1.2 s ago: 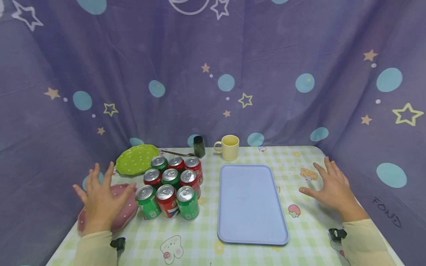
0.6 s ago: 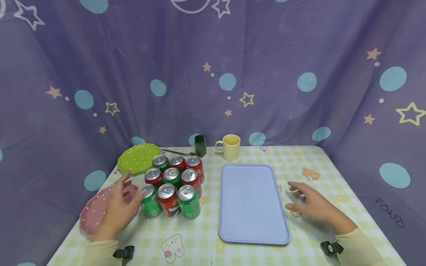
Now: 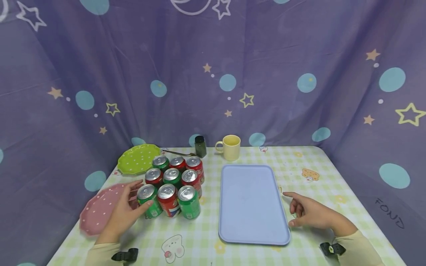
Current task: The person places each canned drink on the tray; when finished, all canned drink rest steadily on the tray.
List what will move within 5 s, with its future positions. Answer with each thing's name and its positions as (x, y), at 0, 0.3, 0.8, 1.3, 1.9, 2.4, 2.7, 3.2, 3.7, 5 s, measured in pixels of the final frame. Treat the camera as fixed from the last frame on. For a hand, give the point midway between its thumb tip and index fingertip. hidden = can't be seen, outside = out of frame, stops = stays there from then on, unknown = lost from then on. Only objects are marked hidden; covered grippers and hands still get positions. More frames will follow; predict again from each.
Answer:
green soda can: (150, 201) (150, 201) (150, 201) (150, 201) (138, 191) (170, 176) (217, 178) (256, 180) (259, 173) (268, 171)
left hand: (143, 190) (146, 192) (147, 195) (146, 195) (132, 186) (164, 170) (213, 173) (254, 173) (258, 166) (263, 165)

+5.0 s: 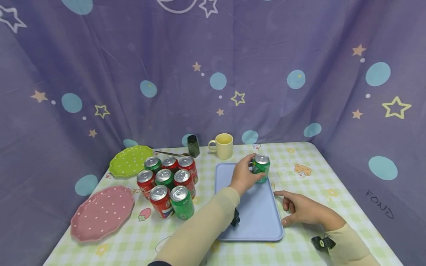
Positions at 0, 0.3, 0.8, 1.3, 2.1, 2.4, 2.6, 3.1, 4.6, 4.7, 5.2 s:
red cola can with blue logo: (162, 202) (162, 202) (162, 202) (162, 202) (160, 203) (160, 203) (158, 202) (148, 190) (236, 170) (238, 169) (243, 168)
left hand: (256, 163) (250, 160) (195, 174) (156, 189) (157, 198) (157, 198) (155, 196) (144, 186) (234, 163) (235, 163) (239, 161)

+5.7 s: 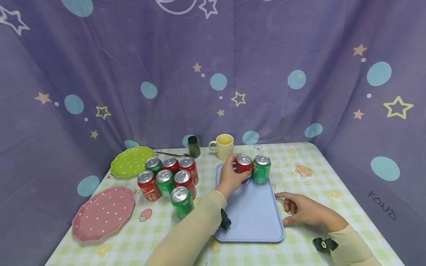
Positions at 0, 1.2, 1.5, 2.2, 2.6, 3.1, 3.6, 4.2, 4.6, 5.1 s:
green soda can: (182, 202) (182, 202) (182, 202) (180, 204) (181, 204) (181, 204) (187, 199) (214, 181) (224, 175) (225, 170)
left hand: (241, 162) (202, 173) (182, 188) (178, 198) (178, 198) (178, 198) (181, 193) (210, 176) (220, 169) (221, 163)

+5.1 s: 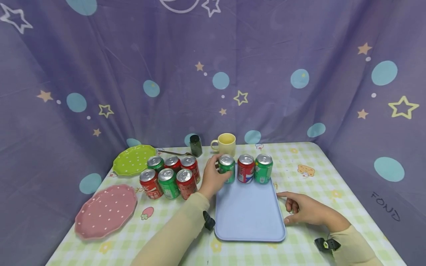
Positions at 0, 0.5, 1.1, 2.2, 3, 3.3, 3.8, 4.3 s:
left hand: (223, 163) (223, 161) (224, 162) (146, 171) (145, 178) (146, 179) (146, 179) (140, 176)

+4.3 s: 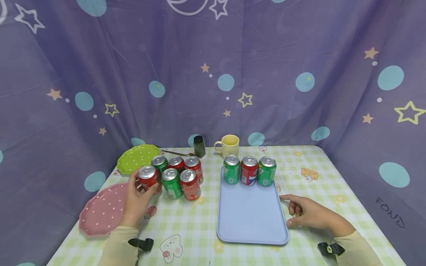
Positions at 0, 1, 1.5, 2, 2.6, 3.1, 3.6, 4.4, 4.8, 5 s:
red cola can: (150, 180) (206, 175) (248, 183) (264, 184) (270, 186) stops
left hand: (144, 176) (201, 170) (244, 177) (261, 179) (266, 180) (266, 180) (260, 180) (167, 174) (168, 179) (168, 179)

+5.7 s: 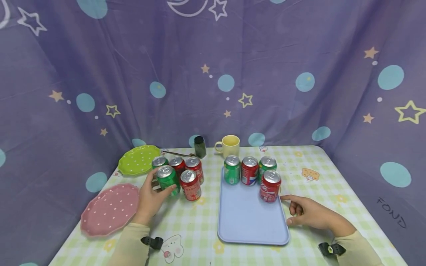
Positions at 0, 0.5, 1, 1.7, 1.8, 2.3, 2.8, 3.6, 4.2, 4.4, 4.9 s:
green soda can: (168, 180) (157, 173) (196, 175) (239, 185) (243, 186) (249, 186) stops
left hand: (163, 176) (153, 169) (192, 171) (237, 181) (240, 182) (246, 182) (246, 181) (229, 175) (187, 178) (188, 180) (187, 181)

